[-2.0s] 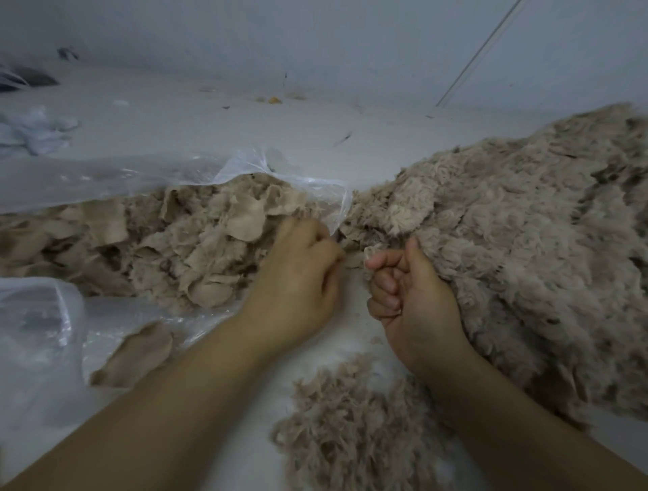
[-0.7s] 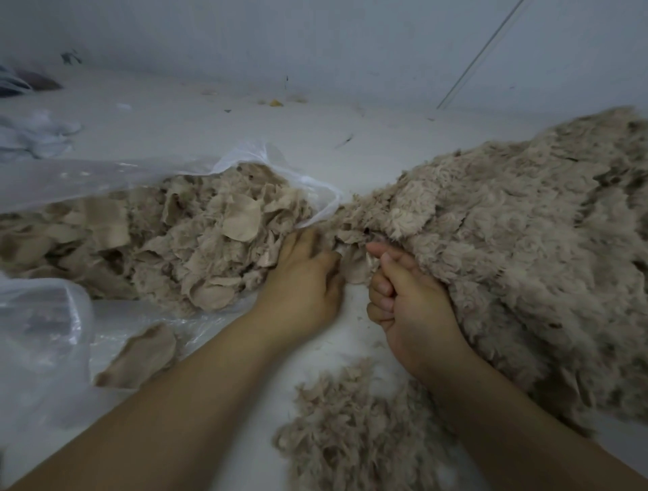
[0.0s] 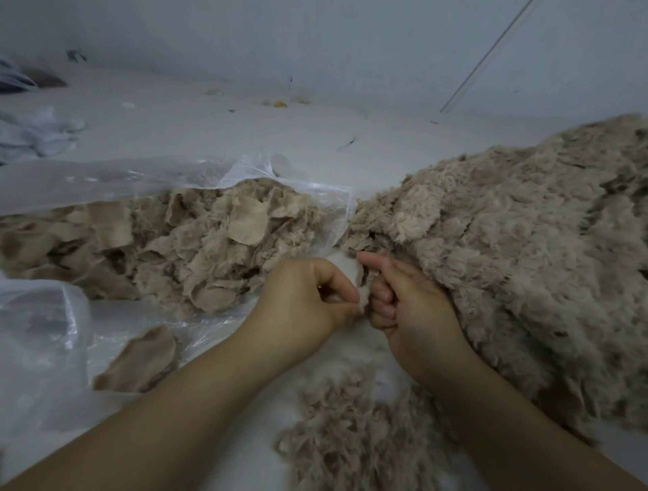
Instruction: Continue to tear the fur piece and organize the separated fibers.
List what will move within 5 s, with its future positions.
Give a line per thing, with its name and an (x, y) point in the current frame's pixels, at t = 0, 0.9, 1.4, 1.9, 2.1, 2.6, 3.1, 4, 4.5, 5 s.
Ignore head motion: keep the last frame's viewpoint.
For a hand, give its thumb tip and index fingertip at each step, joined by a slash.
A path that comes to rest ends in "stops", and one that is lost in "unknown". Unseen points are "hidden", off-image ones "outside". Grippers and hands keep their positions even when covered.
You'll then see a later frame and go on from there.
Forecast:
beige fur piece: (356, 294) (318, 254) (277, 237) (237, 221) stops
beige fur piece: hidden hidden hidden (363, 270) (365, 268) (362, 276) (349, 277) (347, 290) (341, 281) (354, 303)
left hand: (354, 303)/(356, 299) (298, 229)/(305, 239) (262, 236)/(262, 223) (337, 267)/(344, 255) (353, 284)/(371, 278) (351, 285)/(356, 287) (322, 289)/(342, 276) (335, 291)/(370, 270) (325, 286)/(359, 250) (353, 290)/(346, 290)
right hand: (381, 261)/(357, 255) (371, 264)/(364, 279) (382, 258)/(364, 245) (390, 252)/(366, 246) (389, 253)/(365, 246) (383, 253)/(361, 244) (380, 256)/(364, 247) (379, 258)/(353, 261) (374, 260)/(357, 257) (369, 266)/(353, 264)

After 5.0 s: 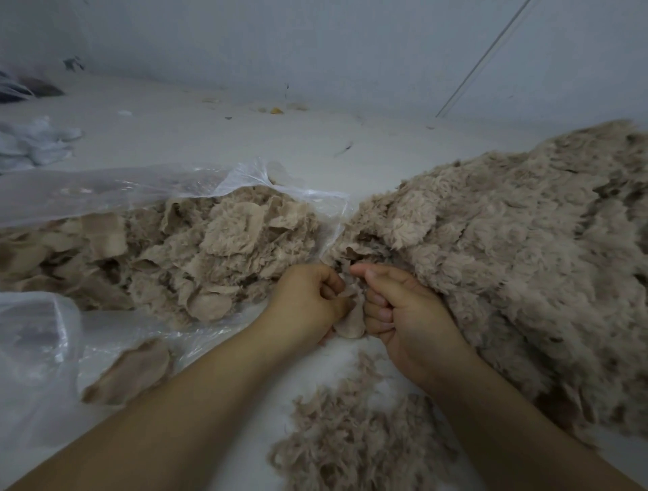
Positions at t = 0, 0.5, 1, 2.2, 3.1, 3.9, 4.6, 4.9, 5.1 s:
beige fur piece: (350, 310) (351, 297) (351, 285) (289, 238) (257, 241) stops
beige fur piece: hidden hidden hidden (343, 258) (351, 267) (347, 275) (343, 271) (328, 255) (323, 261)
left hand: (350, 297)/(342, 297) (350, 272)/(354, 288) (337, 260)/(343, 277) (271, 226)/(286, 228) (356, 281)/(351, 283) (346, 264)/(348, 278) (327, 253)/(335, 263) (308, 241)/(317, 251) (305, 240)/(311, 254)
right hand: (365, 273)/(349, 270) (366, 271)/(347, 266) (377, 256)/(365, 276) (366, 271)/(356, 275) (364, 277)/(352, 257) (354, 282)/(335, 275) (364, 265)/(350, 271) (356, 274)/(356, 303) (356, 279)/(346, 275)

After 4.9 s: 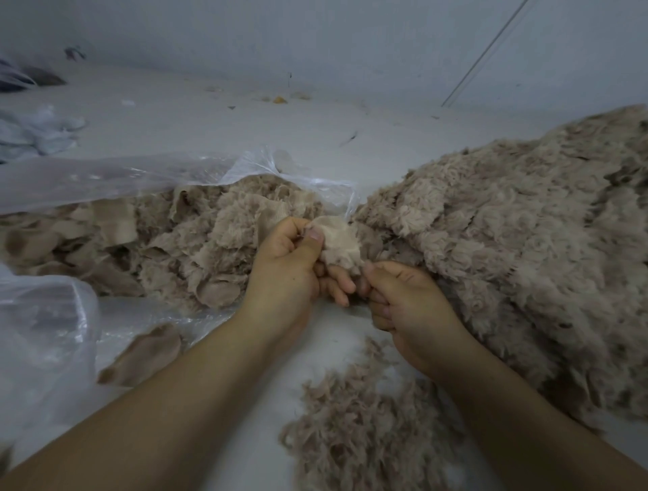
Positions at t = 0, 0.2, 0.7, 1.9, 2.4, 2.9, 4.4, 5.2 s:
beige fur piece: (336, 243) (331, 249) (355, 262) (232, 202) (244, 212) stops
beige fur piece: hidden hidden hidden (343, 267) (356, 265) (357, 266) (358, 266) (352, 272)
left hand: (316, 228)/(325, 238) (313, 227)/(319, 241) (343, 247)/(344, 267) (245, 232)/(230, 243) (352, 284)/(367, 271) (356, 252)/(362, 255) (331, 251)/(332, 233) (338, 243)/(342, 259)
right hand: (363, 262)/(364, 290) (363, 267)/(354, 263) (366, 257)/(359, 282) (375, 255)/(373, 288) (380, 252)/(376, 284) (359, 266)/(350, 268) (367, 265)/(352, 262) (361, 265)/(359, 280)

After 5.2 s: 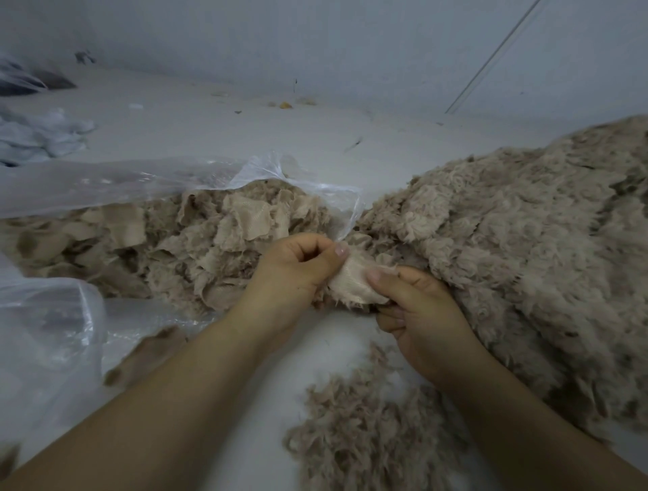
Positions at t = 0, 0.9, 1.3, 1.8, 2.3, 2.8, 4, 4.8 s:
beige fur piece: (357, 277) (364, 289) (371, 275) (366, 280) (237, 208) (249, 224) stops
beige fur piece: hidden hidden hidden hidden (349, 262) (357, 264) (367, 263) (373, 269)
left hand: (344, 248)/(347, 264) (344, 242)/(347, 270) (369, 302)/(350, 313) (363, 270)/(343, 273) (234, 237)/(239, 234) (334, 275)/(347, 268) (352, 269)/(358, 271) (373, 293)/(358, 292)
right hand: (366, 271)/(364, 285) (374, 264)/(368, 291) (390, 254)/(391, 288) (377, 262)/(361, 288) (386, 257)/(372, 289) (383, 257)/(372, 291) (366, 261)/(362, 292) (380, 263)/(367, 289)

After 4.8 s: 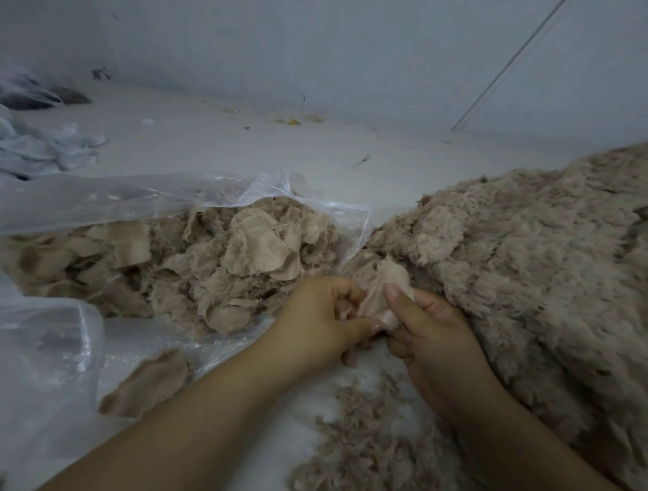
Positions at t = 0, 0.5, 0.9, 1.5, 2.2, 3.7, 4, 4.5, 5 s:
beige fur piece: (385, 293) (374, 296) (373, 314) (378, 299) (298, 219) (271, 216) stops
beige fur piece: hidden hidden hidden hidden hidden (365, 267) (363, 261) (376, 268) (391, 256)
left hand: (384, 318)/(368, 317) (387, 312)/(352, 309) (366, 279)/(365, 298) (369, 393)/(344, 385) (287, 219)/(284, 225) (342, 247)/(353, 258) (345, 248)/(351, 255) (365, 246)/(359, 265) (396, 339)/(377, 338)
right hand: (391, 286)/(378, 314) (370, 296)/(357, 313) (363, 304)/(352, 313) (378, 292)/(380, 317) (394, 278)/(374, 294) (381, 259)/(372, 274) (375, 258)/(363, 282) (369, 272)/(361, 286) (385, 261)/(407, 281)

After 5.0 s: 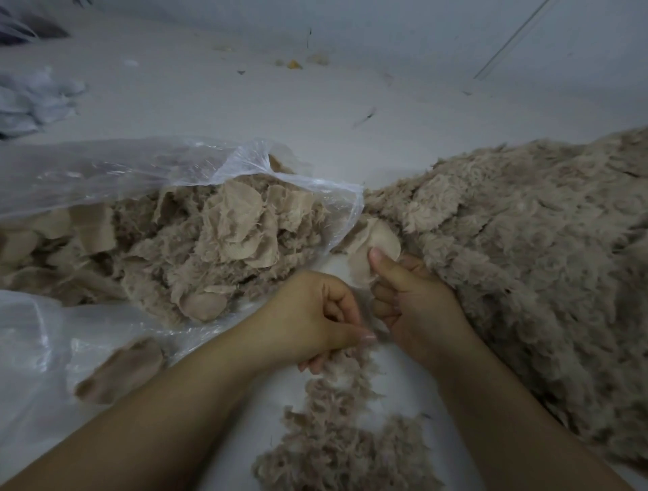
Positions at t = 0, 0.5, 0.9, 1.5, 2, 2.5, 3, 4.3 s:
beige fur piece: (374, 251) (300, 211) (294, 214) (283, 220) stops
beige fur piece: hidden (361, 235) (361, 235) (362, 237) (358, 264) (357, 266) (350, 259) (350, 273)
left hand: (372, 335)/(353, 332) (278, 212)/(283, 223) (330, 248)/(328, 255) (352, 254)/(356, 254) (338, 254)/(340, 261) (363, 254)/(371, 262) (339, 245)/(353, 253) (354, 256)/(357, 261)
right hand: (370, 251)/(389, 276) (365, 260)/(371, 264) (364, 260)/(368, 239) (365, 261)/(359, 244) (366, 258)/(368, 259) (362, 259)/(371, 271) (376, 253)/(382, 270) (370, 252)/(369, 268)

